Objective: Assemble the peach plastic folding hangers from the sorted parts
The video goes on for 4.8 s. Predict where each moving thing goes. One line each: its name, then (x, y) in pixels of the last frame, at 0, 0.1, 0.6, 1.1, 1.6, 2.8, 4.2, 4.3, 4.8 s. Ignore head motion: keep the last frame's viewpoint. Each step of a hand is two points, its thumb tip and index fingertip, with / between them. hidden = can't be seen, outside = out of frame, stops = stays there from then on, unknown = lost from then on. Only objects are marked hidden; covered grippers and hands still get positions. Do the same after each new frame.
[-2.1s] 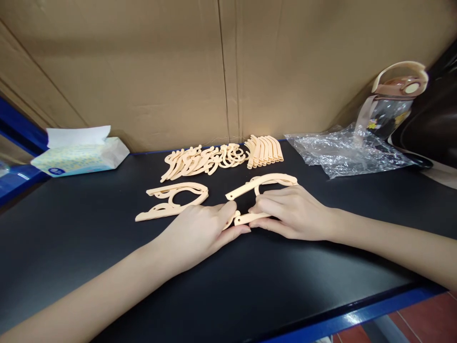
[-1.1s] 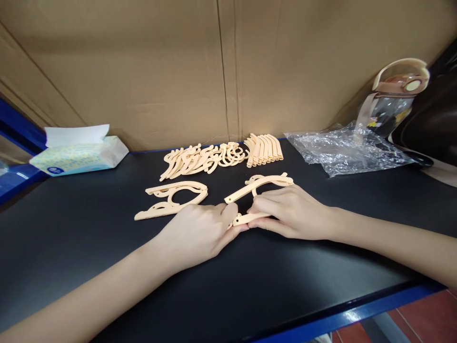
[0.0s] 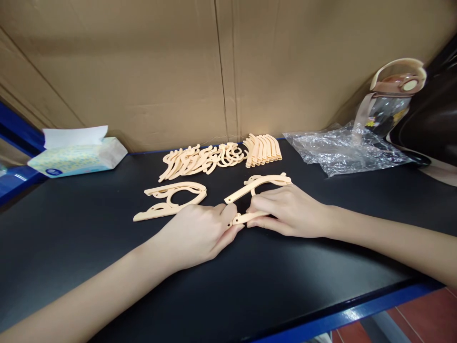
left hand: (235, 224)/(222, 230) (236, 224)/(222, 230) (236, 225)/(222, 231) (236, 225)/(223, 230) (235, 224)/(222, 231) (236, 223)/(222, 231) (236, 222)/(221, 230) (234, 223)/(222, 230) (225, 229)/(222, 238)

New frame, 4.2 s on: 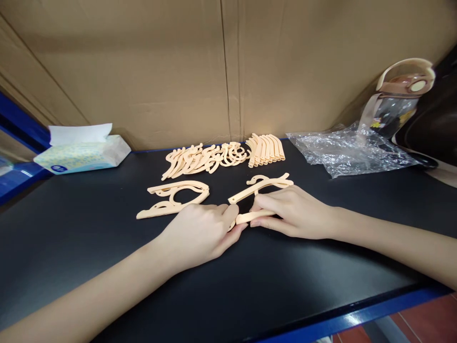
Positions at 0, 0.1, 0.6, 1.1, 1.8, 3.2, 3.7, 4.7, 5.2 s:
left hand: (239, 221)/(224, 229) (238, 222)/(225, 229) (228, 228)/(225, 237) stops

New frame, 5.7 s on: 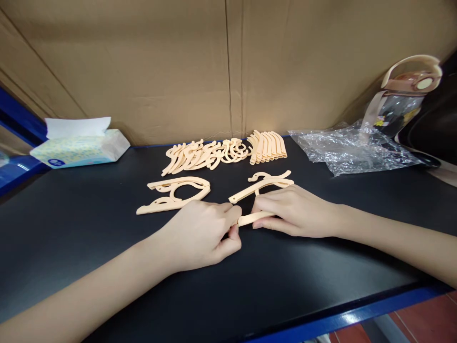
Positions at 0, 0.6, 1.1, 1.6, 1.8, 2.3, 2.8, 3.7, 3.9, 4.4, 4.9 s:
left hand: (230, 228)/(226, 236) (238, 230)/(226, 236) (231, 225)/(224, 237) (231, 223)/(222, 237) (232, 222)/(223, 237) (234, 219)/(224, 232) (236, 222)/(241, 220) (241, 222)/(237, 222) (242, 223)/(236, 223) (243, 222)/(235, 226) (242, 223)/(235, 227)

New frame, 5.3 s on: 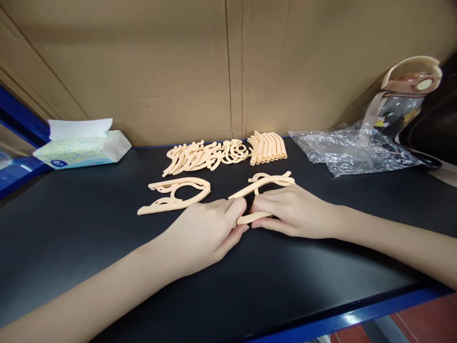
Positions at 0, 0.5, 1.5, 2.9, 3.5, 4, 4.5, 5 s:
peach plastic folding hanger: (266, 193) (266, 193) (267, 192) (276, 195) (283, 198) (288, 207) (284, 206) (284, 207)
small curved peach hanger extension: hidden hidden hidden (223, 179) (241, 185) (246, 192) (256, 200) (256, 201)
left hand: (242, 224)/(234, 226) (241, 224)/(234, 228) (242, 220)/(234, 226) (233, 223)/(248, 223) (232, 217)/(240, 222) (250, 235)/(243, 229) (243, 235)/(251, 235) (243, 238)/(251, 237)
right hand: (256, 223)/(260, 221) (255, 223)/(259, 221) (255, 220)/(259, 218) (263, 220)/(263, 206) (261, 190)/(266, 192) (261, 191)/(265, 195) stops

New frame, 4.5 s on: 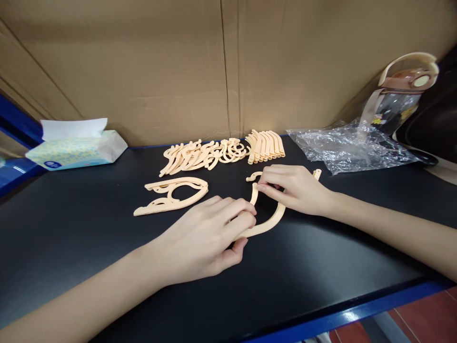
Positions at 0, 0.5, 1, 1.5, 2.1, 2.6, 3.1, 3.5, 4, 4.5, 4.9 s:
peach plastic folding hanger: (282, 205) (282, 206) (281, 206) (280, 207) (278, 209) (271, 219) stops
left hand: (240, 234)/(248, 234) (240, 237)/(248, 236) (240, 238)/(249, 240) (240, 238)/(247, 240) (238, 238)/(249, 238) (235, 228)/(249, 228) (233, 209)/(236, 207) (234, 210)/(237, 209) (235, 209)/(238, 208) (236, 212)/(241, 209) (237, 214)/(241, 209)
right hand: (260, 187)/(265, 194) (258, 188)/(264, 195) (257, 191)/(259, 192) (257, 192)/(259, 195) (258, 196)/(261, 200) (258, 197)/(264, 201) (257, 201)/(269, 206) (257, 202)/(266, 207) (256, 204)/(265, 208) (255, 205)/(265, 208) (256, 209)/(266, 210)

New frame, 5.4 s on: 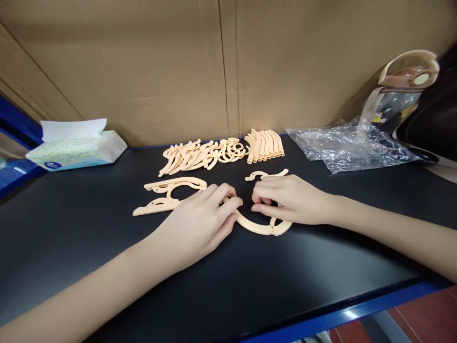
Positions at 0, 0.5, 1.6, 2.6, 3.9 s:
peach plastic folding hanger: (268, 219) (260, 217) (252, 221) (252, 227) (231, 228)
left hand: (234, 213)/(239, 208) (236, 213)/(233, 210) (232, 209)/(237, 198) (232, 213)/(245, 201) (224, 209)/(244, 209)
right hand: (254, 209)/(263, 209) (254, 207)/(259, 208) (253, 207)/(260, 209) (256, 199)/(259, 203) (266, 171)/(270, 178)

